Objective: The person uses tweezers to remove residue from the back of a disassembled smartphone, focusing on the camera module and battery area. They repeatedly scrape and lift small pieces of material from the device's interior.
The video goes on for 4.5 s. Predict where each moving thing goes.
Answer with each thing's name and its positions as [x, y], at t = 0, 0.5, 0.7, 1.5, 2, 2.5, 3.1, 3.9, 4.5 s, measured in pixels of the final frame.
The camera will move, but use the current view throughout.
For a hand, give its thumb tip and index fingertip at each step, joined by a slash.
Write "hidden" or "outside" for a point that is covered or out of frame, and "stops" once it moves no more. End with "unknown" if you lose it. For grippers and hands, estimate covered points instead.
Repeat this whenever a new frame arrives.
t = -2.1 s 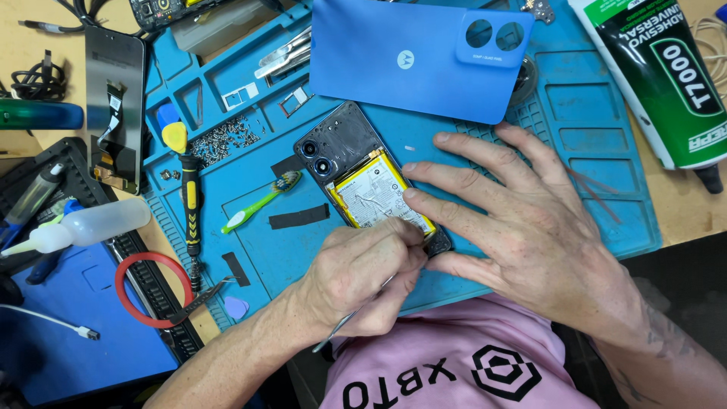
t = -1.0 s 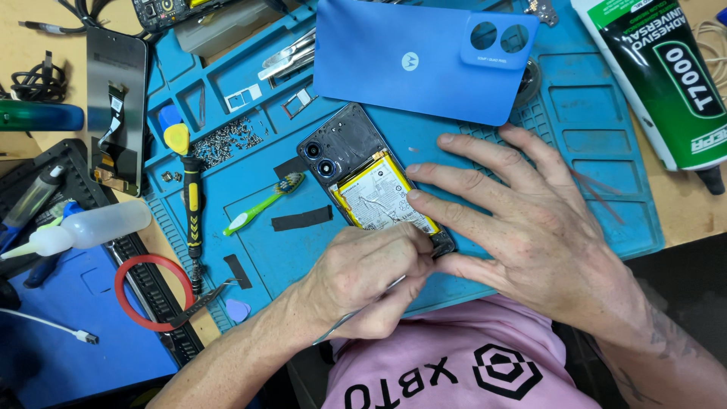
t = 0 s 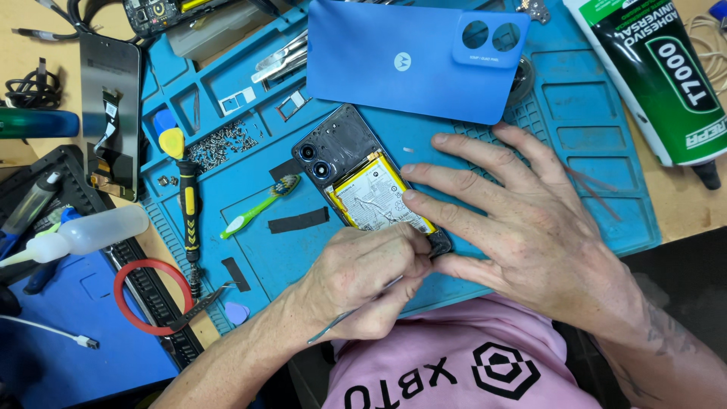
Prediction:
thin metal pry tool: [370, 299] [372, 295] [372, 296] [370, 287] [310, 318] [261, 256] [284, 290] [370, 281] [307, 340]
green toothbrush: [260, 207] [260, 207] [260, 207] [260, 207] [260, 207] [271, 225] [298, 242] [385, 243] [342, 285]
left hand: [415, 261]/[408, 280] [423, 264]/[412, 283] [425, 263]/[416, 279] [412, 250]/[408, 262] [383, 284]/[376, 268] [278, 227]/[270, 231] [297, 264]/[311, 238] [390, 257]/[399, 255] [330, 308]/[343, 308]
right hand: [425, 260]/[409, 199] [428, 257]/[411, 199] [426, 256]/[408, 197] [421, 257]/[410, 196] [426, 267]/[408, 195] [432, 287]/[426, 205] [438, 298]/[426, 203] [438, 279]/[417, 205] [436, 211]/[460, 231]

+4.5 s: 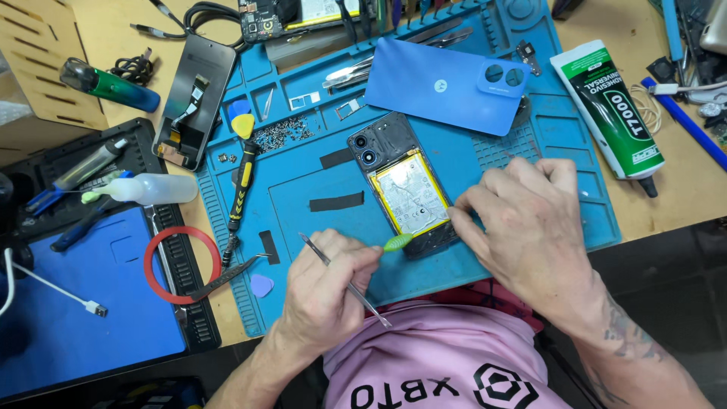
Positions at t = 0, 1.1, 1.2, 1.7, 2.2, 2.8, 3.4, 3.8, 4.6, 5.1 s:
thin metal pry tool: [344, 281] [326, 263] [326, 263] [325, 286] [393, 293] [394, 292] [393, 292] [393, 295] [402, 359] [382, 279]
green toothbrush: [366, 254] [344, 242] [345, 240] [351, 256] [348, 254] [348, 254] [348, 254] [348, 254] [348, 254] hidden
left hand: [367, 255]/[377, 257] [346, 242]/[349, 234] [347, 241]/[344, 232] [359, 288]/[356, 246] [432, 303]/[416, 261] [427, 294]/[414, 260] [427, 296]/[415, 262] [427, 298]/[414, 264] [406, 407]/[447, 351] [423, 264]/[424, 268]
right hand: [451, 195]/[469, 213] [444, 194]/[464, 210] [453, 190]/[470, 208] [465, 209]/[477, 222] [459, 201]/[473, 211] [466, 225]/[477, 237] [450, 222]/[464, 211] [475, 210]/[480, 223] [456, 296]/[479, 298] [449, 265]/[446, 190]

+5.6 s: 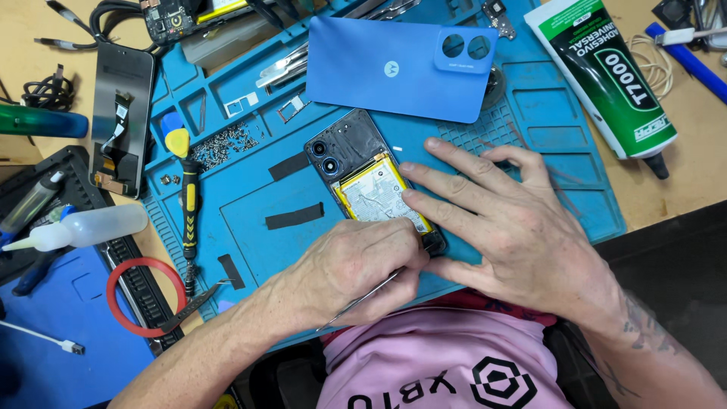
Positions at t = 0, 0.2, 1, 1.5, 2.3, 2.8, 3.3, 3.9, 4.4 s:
thin metal pry tool: [373, 292] [368, 288] [333, 280] [291, 328] [229, 323] [233, 289] [333, 315] [394, 240] [397, 225]
green toothbrush: hidden hidden hidden hidden [259, 283] [238, 264] stops
opened smartphone with exposed battery: [373, 189] [373, 189] [373, 189] [373, 189] [375, 197] [398, 202] [391, 214] stops
left hand: [409, 258]/[415, 270] [408, 264]/[409, 276] [374, 281]/[374, 290] [339, 316]/[339, 317] [248, 296]/[247, 294] [254, 265]/[240, 261] [332, 340]/[422, 314] [436, 213]/[439, 219] [435, 190]/[440, 202]
right hand: [415, 263]/[407, 195] [413, 260]/[405, 195] [434, 252]/[407, 198] [412, 261]/[406, 197] [424, 256]/[369, 184] [456, 244]/[406, 172] [461, 262]/[464, 165] [451, 254]/[516, 121] [445, 257]/[517, 109]

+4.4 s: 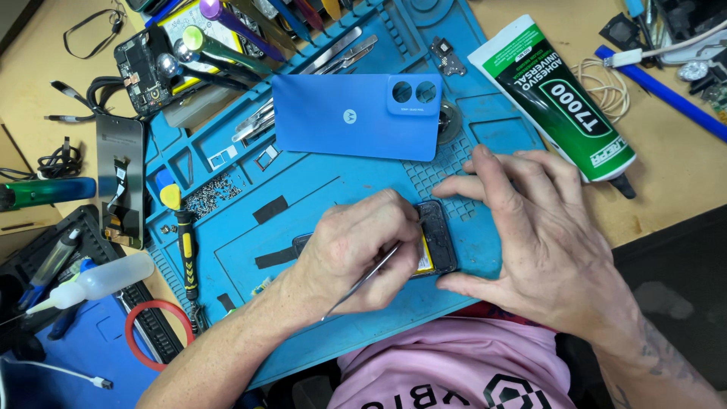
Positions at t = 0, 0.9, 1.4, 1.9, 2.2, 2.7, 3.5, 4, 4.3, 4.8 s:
thin metal pry tool: [370, 273] [372, 286] [370, 283] [367, 264] [365, 262] [362, 256] [363, 249] [362, 253] [364, 259] [359, 253]
left hand: [405, 235]/[409, 248] [414, 256]/[416, 270] [417, 250]/[412, 265] [408, 236]/[406, 253] [404, 235]/[401, 252] [410, 228]/[400, 244] [411, 226]/[399, 239] [408, 229]/[400, 242] [418, 240]/[404, 252] [411, 231]/[396, 243]
right hand: [426, 293]/[472, 155] [426, 273]/[450, 163] [432, 256]/[429, 201] [422, 276]/[467, 155] [425, 273]/[467, 155] [427, 274]/[468, 156] [423, 274]/[466, 153] stops

